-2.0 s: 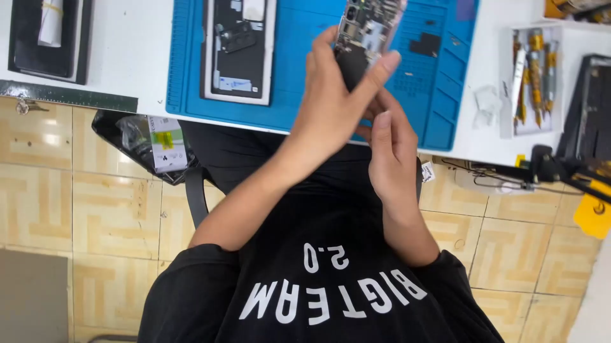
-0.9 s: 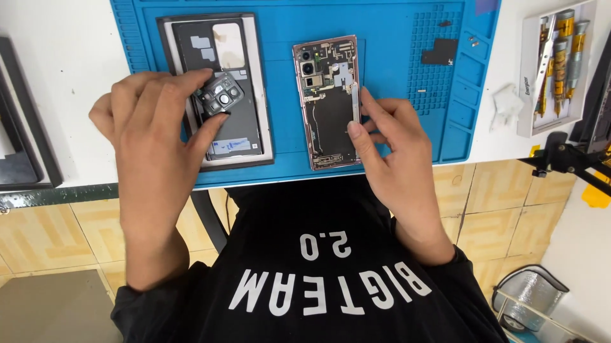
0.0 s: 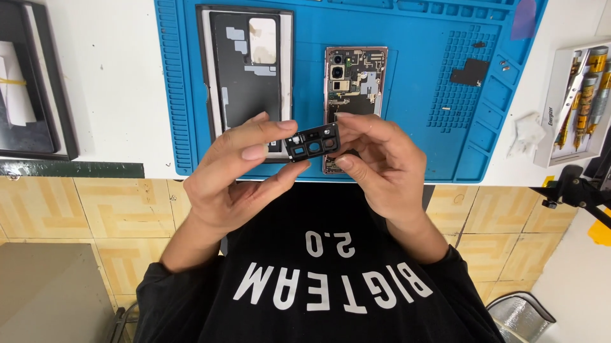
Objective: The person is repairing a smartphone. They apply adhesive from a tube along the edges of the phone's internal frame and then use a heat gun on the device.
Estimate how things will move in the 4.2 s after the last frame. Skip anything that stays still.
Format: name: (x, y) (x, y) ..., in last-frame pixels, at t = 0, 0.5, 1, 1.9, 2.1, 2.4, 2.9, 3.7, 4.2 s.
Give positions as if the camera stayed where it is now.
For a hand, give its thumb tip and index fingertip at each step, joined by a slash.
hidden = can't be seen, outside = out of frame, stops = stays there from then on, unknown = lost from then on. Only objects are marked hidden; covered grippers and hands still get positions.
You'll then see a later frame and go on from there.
camera lens cover: (312, 142) (323, 166) (377, 179) (353, 176) (349, 171) (341, 170) (358, 85) (345, 71) (345, 72)
left hand: (305, 169)/(262, 148) (312, 186)/(246, 159) (361, 210)/(330, 142) (362, 191)/(358, 155) (354, 189)/(351, 153) (342, 202)/(335, 146) (324, 127)/(302, 85) (338, 102)/(326, 63) (336, 108)/(328, 66)
right hand: (340, 161)/(348, 119) (348, 190)/(351, 150) (383, 199)/(407, 153) (350, 178)/(363, 118) (349, 180)/(360, 122) (355, 192)/(357, 161) (358, 106)/(370, 78) (353, 87)/(350, 64) (356, 88)/(353, 65)

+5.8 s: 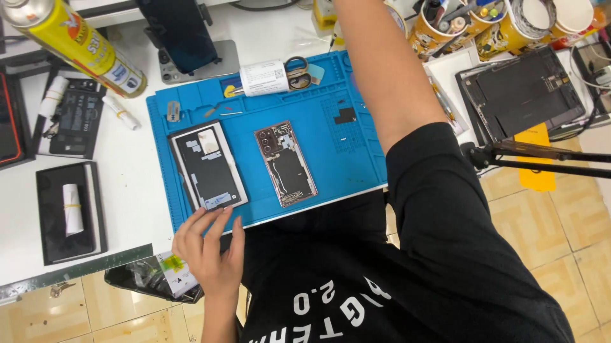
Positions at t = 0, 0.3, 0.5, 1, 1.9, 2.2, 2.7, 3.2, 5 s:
white sheet of stickers: hidden hidden hidden (282, 182) (297, 189) (297, 188) (296, 183) (299, 182) hidden
left hand: (235, 216)/(229, 212) (221, 221)/(208, 219) (224, 212)/(204, 196) (268, 215)/(231, 213) (295, 218)/(290, 217) (293, 213)/(288, 213) (291, 206)/(287, 206) (292, 204)/(288, 206) (249, 179)/(250, 177)

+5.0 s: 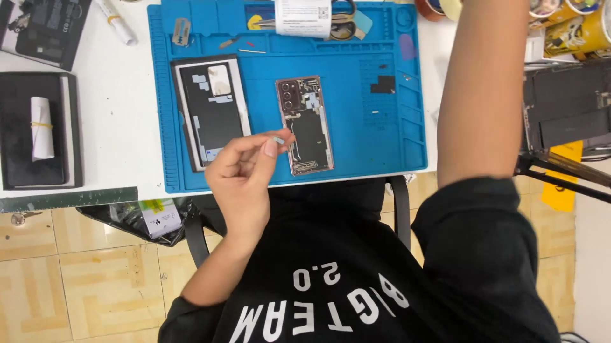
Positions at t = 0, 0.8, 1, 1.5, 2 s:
small holographic sticker: (279, 140) (309, 149) (308, 146) (310, 109) (285, 92)
left hand: (276, 139)/(277, 137) (307, 151)/(303, 147) (306, 149)/(302, 145) (299, 141)/(295, 136) (294, 142)/(292, 138)
right hand: outside (315, 150)/(320, 146) (314, 146)/(317, 144) (310, 105)/(316, 106) (287, 90)/(293, 91)

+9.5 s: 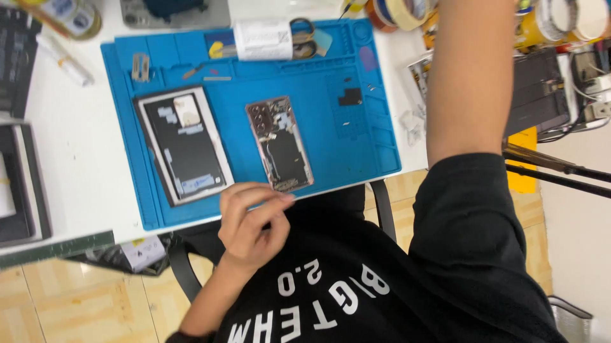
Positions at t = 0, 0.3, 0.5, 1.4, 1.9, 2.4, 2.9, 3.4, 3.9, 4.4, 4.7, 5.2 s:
purple and white glue tube: hidden (438, 154) (383, 201) (354, 190) (381, 104) (306, 96) (301, 93) (304, 94) (306, 93) stops
white glue cap with pin: hidden hidden (341, 221) (294, 219) (232, 153) (220, 132) stops
left hand: (280, 206)/(299, 207) outside/(359, 338) (335, 273)/(328, 244) (315, 210)/(305, 209) (240, 134)/(231, 137) (322, 136)/(285, 102) (321, 133)/(283, 99) (325, 135)/(284, 97) (328, 134)/(287, 97) (333, 134)/(290, 96) stops

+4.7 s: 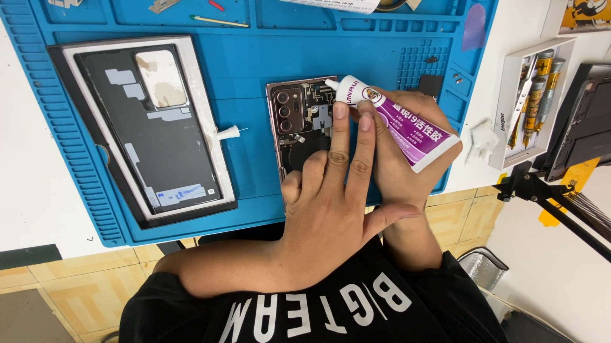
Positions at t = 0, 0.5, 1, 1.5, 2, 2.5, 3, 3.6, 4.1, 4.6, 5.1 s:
purple and white glue tube: (398, 122) (400, 122) (403, 123) (408, 124) (411, 124) (414, 126) (416, 129) (415, 135) (416, 141) (417, 149) (417, 155)
left hand: (422, 210)/(367, 122) (425, 211)/(370, 122) (426, 212)/(374, 124) (432, 213)/(380, 123) (433, 214)/(383, 124) (436, 215)/(387, 127) (438, 218)/(387, 129) (437, 223)/(387, 134) (436, 229)/(388, 141) (436, 237)/(387, 149) (438, 242)/(389, 155)
right hand: (363, 103)/(378, 96) (367, 103)/(379, 96) (371, 104)/(383, 96) (376, 103)/(387, 99) (381, 105)/(394, 96) (384, 107)/(396, 98) (385, 112)/(397, 104) (386, 117)/(396, 110) (385, 124)/(397, 116) (386, 131)/(396, 125) (388, 137)/(397, 132)

